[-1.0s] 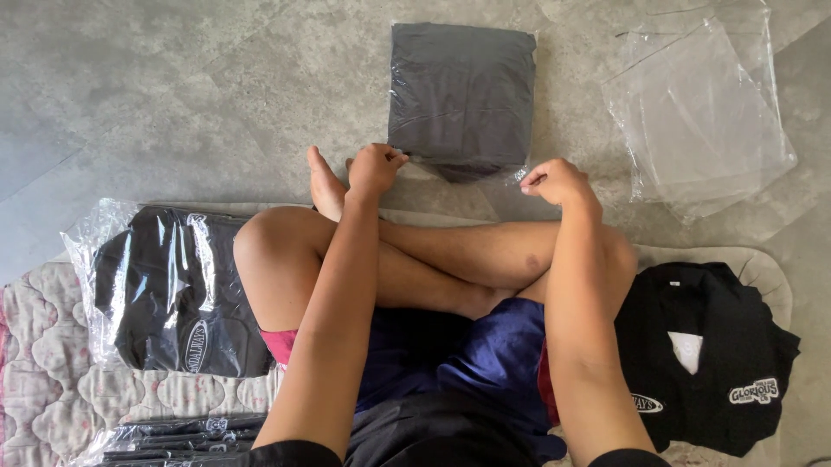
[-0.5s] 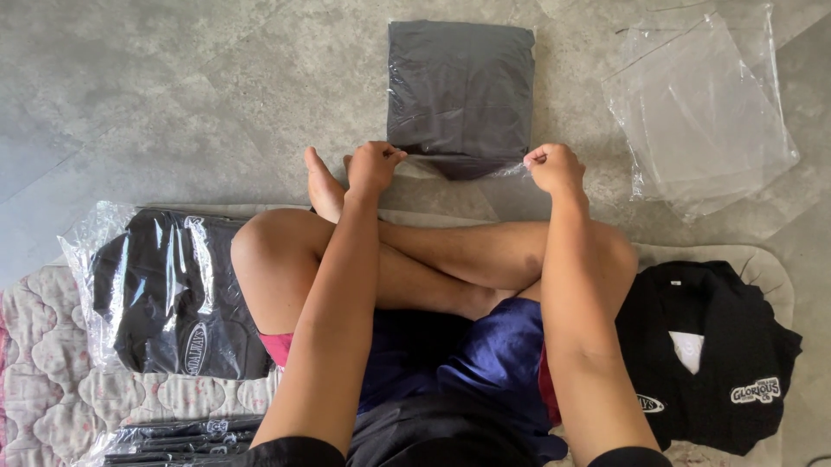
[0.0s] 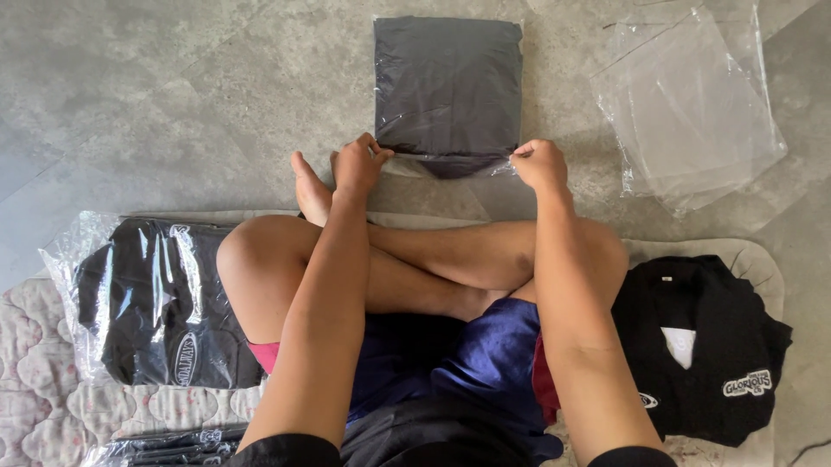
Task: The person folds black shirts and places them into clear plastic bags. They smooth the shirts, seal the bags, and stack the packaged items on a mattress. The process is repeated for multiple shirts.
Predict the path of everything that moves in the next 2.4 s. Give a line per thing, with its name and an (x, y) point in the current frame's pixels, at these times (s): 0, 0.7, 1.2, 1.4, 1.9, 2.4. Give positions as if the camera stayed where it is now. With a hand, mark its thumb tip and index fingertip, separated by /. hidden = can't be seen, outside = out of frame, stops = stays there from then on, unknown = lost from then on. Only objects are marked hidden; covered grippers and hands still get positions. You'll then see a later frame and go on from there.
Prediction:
left hand: (394, 157)/(377, 154) (441, 199)/(451, 166) (440, 196)/(451, 162) (439, 198)/(450, 160) (435, 189)/(451, 161) (436, 191)/(451, 161)
right hand: (514, 160)/(514, 158) (514, 159)/(514, 155) (449, 205)/(452, 162) (447, 212)/(458, 163) (456, 209)/(470, 164) (459, 202)/(478, 163)

